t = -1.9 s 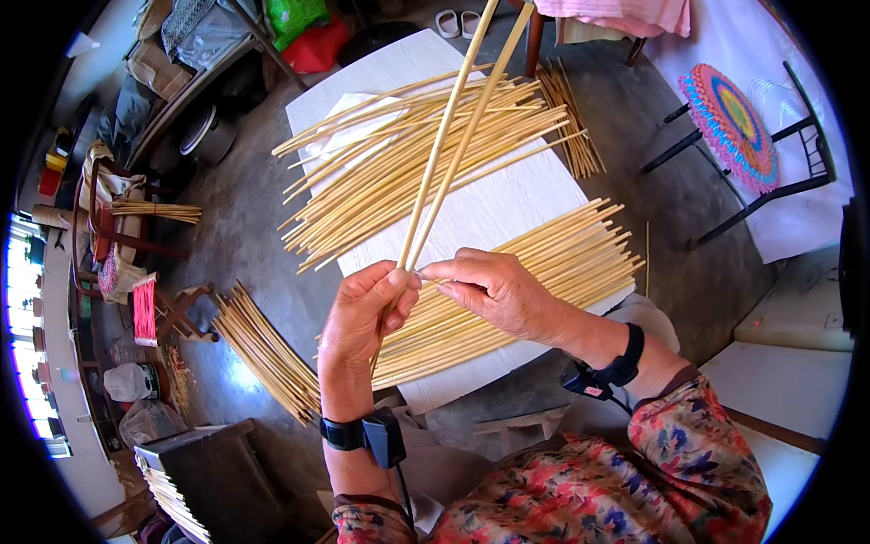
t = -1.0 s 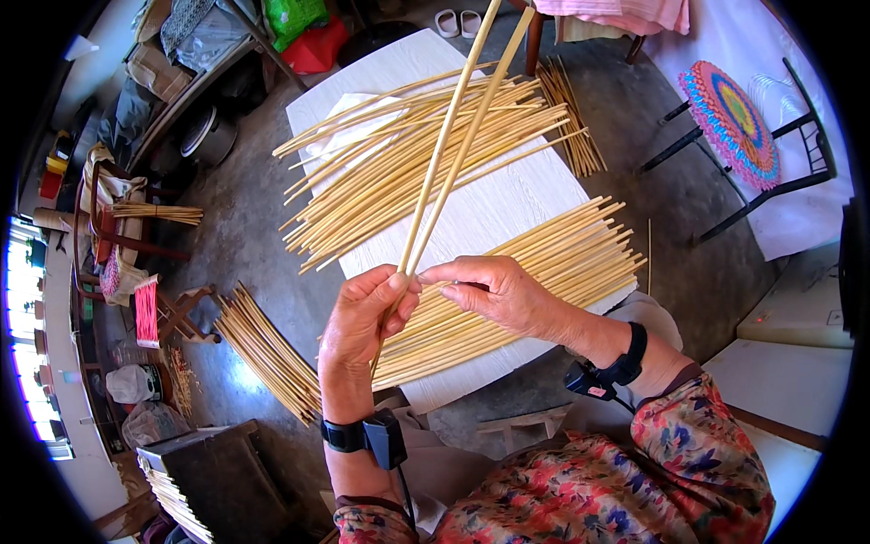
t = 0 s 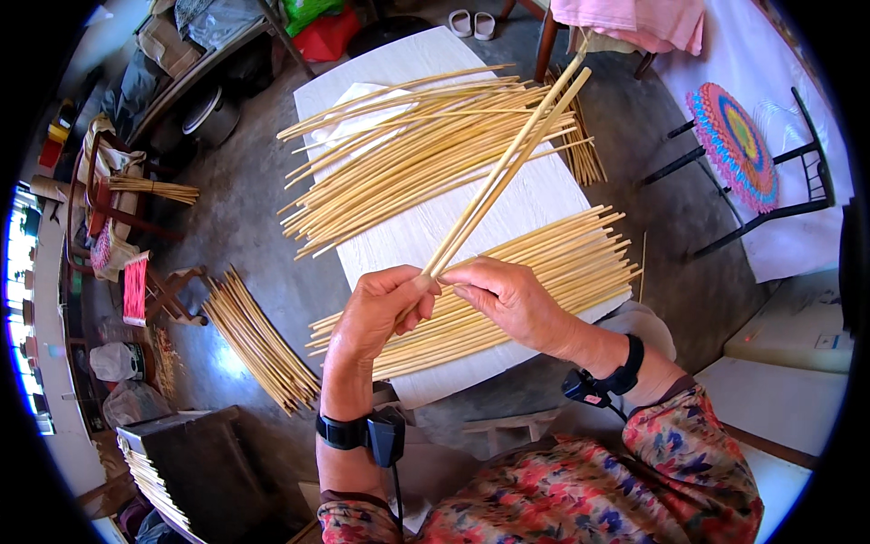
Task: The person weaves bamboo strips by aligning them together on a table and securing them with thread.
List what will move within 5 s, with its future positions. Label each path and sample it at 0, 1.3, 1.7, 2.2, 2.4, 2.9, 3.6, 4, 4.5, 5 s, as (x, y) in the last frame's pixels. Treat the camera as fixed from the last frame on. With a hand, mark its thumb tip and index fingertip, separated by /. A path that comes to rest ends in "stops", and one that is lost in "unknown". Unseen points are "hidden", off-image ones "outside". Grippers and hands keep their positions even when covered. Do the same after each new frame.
pair of bamboo strips: (454, 241) (474, 250) (477, 250) (482, 257) (481, 256) (484, 256) (496, 249) (458, 243) (457, 252) (453, 254)
thin white thread: hidden (478, 267) (479, 270) hidden hidden hidden (463, 253) (473, 284) (466, 277) (467, 232)
left hand: (424, 275)/(437, 290) (450, 274)/(460, 288) (454, 276)/(465, 289) (460, 280)/(471, 295) (456, 284)/(469, 297) (464, 278)/(466, 299) (473, 271)/(474, 283) (445, 255)/(441, 263) (468, 249)/(464, 251) (464, 249)/(458, 252)
right hand: (459, 296)/(448, 277) (491, 296)/(483, 286) (491, 295)/(480, 286) (488, 294)/(477, 284) (489, 291)/(480, 282) (488, 284)/(484, 283) (486, 252)/(471, 258) (477, 245)/(472, 243) (462, 240)/(470, 233) (460, 139)/(459, 156)

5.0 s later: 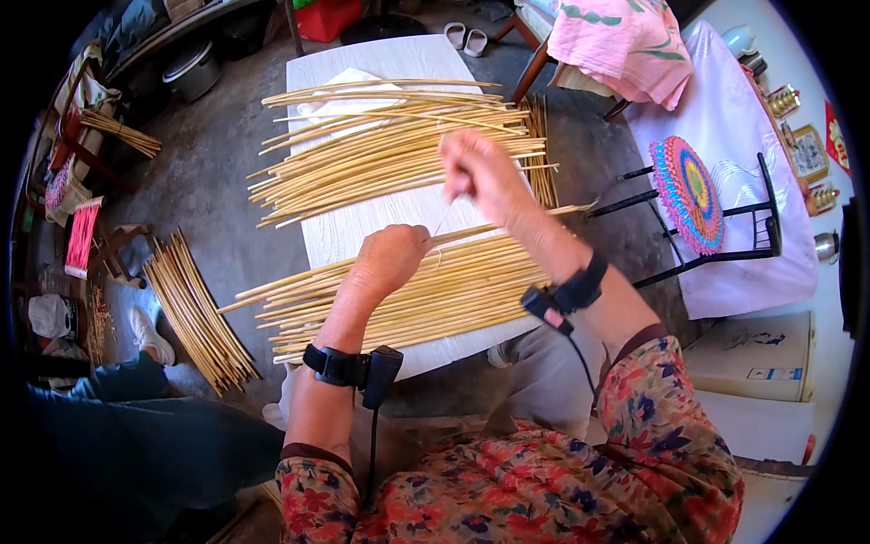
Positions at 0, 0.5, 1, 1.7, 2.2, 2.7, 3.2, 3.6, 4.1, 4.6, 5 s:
thin white thread: (440, 224) (434, 240) (435, 249) (435, 253) (435, 212) (463, 146) (461, 141) (455, 138) (438, 136) (428, 139) (461, 140)
left hand: (428, 242)/(420, 245) (418, 243)/(411, 247) (421, 243)/(413, 248) (419, 249)/(409, 253) (410, 244)/(402, 250) (411, 252)/(404, 256) (407, 252)/(402, 256) (412, 252)/(419, 236) (432, 271)/(424, 244) (437, 279)/(425, 249) (428, 279)/(422, 249)
right hand: (452, 139)/(446, 154) (435, 209)/(435, 208) (440, 235)/(437, 232) (440, 237)/(439, 235) (453, 186)/(454, 183) (486, 113)/(491, 112) (478, 109)/(482, 108) (466, 112)/(468, 113) (451, 96)/(448, 104) (436, 94)/(435, 100) (440, 114)/(440, 118)

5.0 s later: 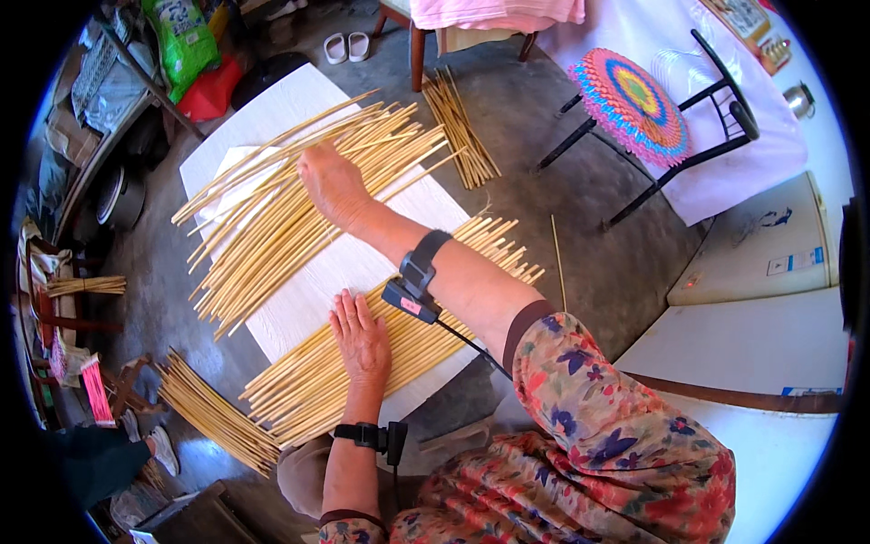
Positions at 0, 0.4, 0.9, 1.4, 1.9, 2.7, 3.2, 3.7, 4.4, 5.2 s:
pair of bamboo strips: hidden hidden hidden hidden (322, 240) (317, 240) (318, 259) (302, 276) (260, 344) (343, 282)
thin white thread: (333, 187) (357, 180) (407, 167) (436, 183) hidden hidden hidden hidden hidden hidden
left hand: (379, 321)/(358, 298) (379, 319)/(358, 297) (391, 307)/(365, 289) (388, 310)/(363, 289) (380, 332)/(371, 325) (368, 330)/(364, 332) (362, 324)/(362, 327) (349, 311)/(350, 303) (272, 312)/(288, 299) (260, 319)/(277, 312)
right hand: (306, 168)/(310, 170) (328, 175)/(335, 174) (399, 101)/(404, 87) (418, 129)/(412, 107) (403, 215)/(405, 211) (356, 216)/(351, 214) (356, 221)/(353, 222) (350, 230)/(348, 225) (345, 292)/(338, 279) (399, 240)/(376, 231)

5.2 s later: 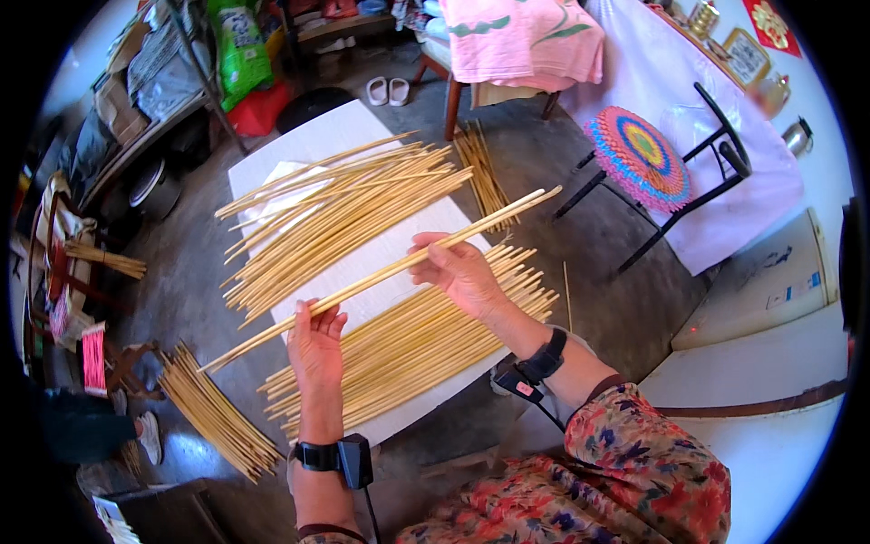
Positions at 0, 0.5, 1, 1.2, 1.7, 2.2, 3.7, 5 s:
pair of bamboo strips: (386, 273) (386, 278) (377, 282) (384, 282) (353, 288) (356, 288) (411, 261) (379, 281)
left hand: (297, 305)/(313, 303) (299, 314)/(311, 307) (297, 309)/(310, 307) (299, 311)/(311, 309) (270, 317)/(284, 305) (275, 316)/(285, 307) (273, 325)/(283, 313) (284, 318)/(295, 312)
right hand: (436, 247)/(416, 240) (441, 238)/(425, 242) (435, 246)/(424, 247) (443, 243)/(426, 244) (486, 216)/(474, 219) (501, 207)/(491, 210) (485, 218)/(467, 220) (493, 223)/(479, 222)

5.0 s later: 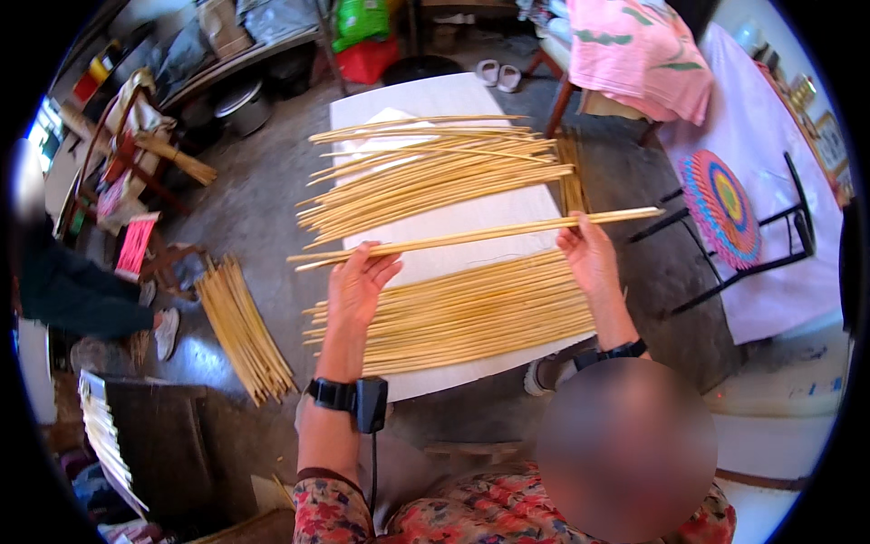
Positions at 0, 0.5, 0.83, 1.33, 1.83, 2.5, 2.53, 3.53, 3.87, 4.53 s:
pair of bamboo strips: (476, 235) (471, 238) (469, 243) (461, 251) (455, 248) (451, 254) (450, 255) (455, 270) stops
left hand: (363, 247)/(375, 245) (365, 246)/(375, 246) (388, 250)/(397, 248) (416, 254)/(420, 251) (416, 251)/(420, 249) (418, 253)/(425, 252) (420, 253)/(427, 253) (481, 327)/(466, 291) (474, 331)/(463, 292) (475, 331)/(464, 292)
right hand: (587, 219)/(574, 215) (581, 221)/(571, 218) (573, 223)/(560, 223) (552, 233)/(538, 232) (497, 262)/(500, 258) (470, 262)/(460, 246) (469, 262)/(460, 246) (467, 273)/(460, 265) stops

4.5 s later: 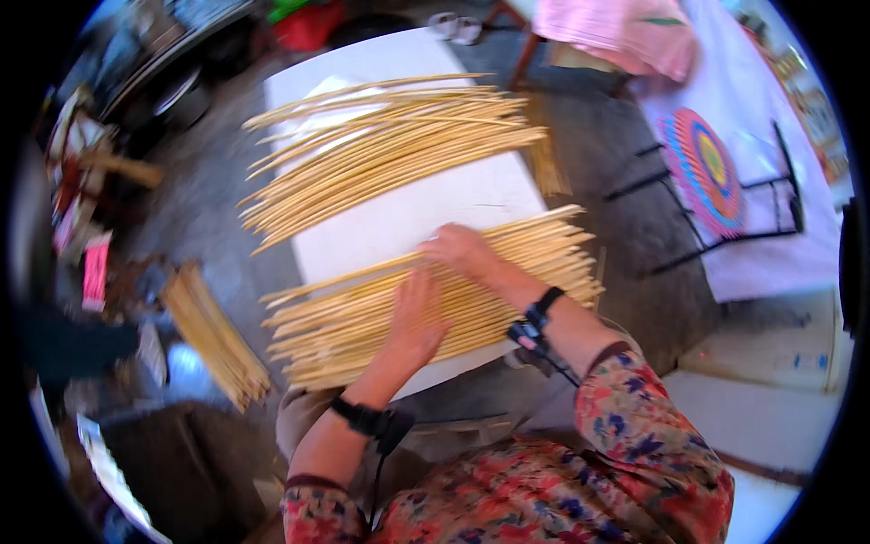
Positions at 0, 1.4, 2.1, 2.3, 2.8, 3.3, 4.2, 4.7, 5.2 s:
pair of bamboo strips: (424, 254) (429, 253) (417, 241) (409, 241) (405, 237) (407, 237) (406, 240) (399, 244) (399, 249)
left hand: (449, 322)/(433, 279) (445, 317)/(432, 278) (439, 274)/(429, 255) (375, 243)/(382, 225) (294, 249)/(305, 226) (279, 242)/(292, 230) (284, 247)/(288, 234) (268, 254)/(276, 241) (267, 253)/(275, 240)
right hand: (432, 258)/(423, 250) (427, 261)/(420, 249) (442, 244)/(432, 232) (461, 242)/(449, 226) (495, 238)/(485, 225) (483, 240)/(473, 222) (484, 237)/(478, 225) (481, 242)/(467, 228) (485, 248)/(476, 233)

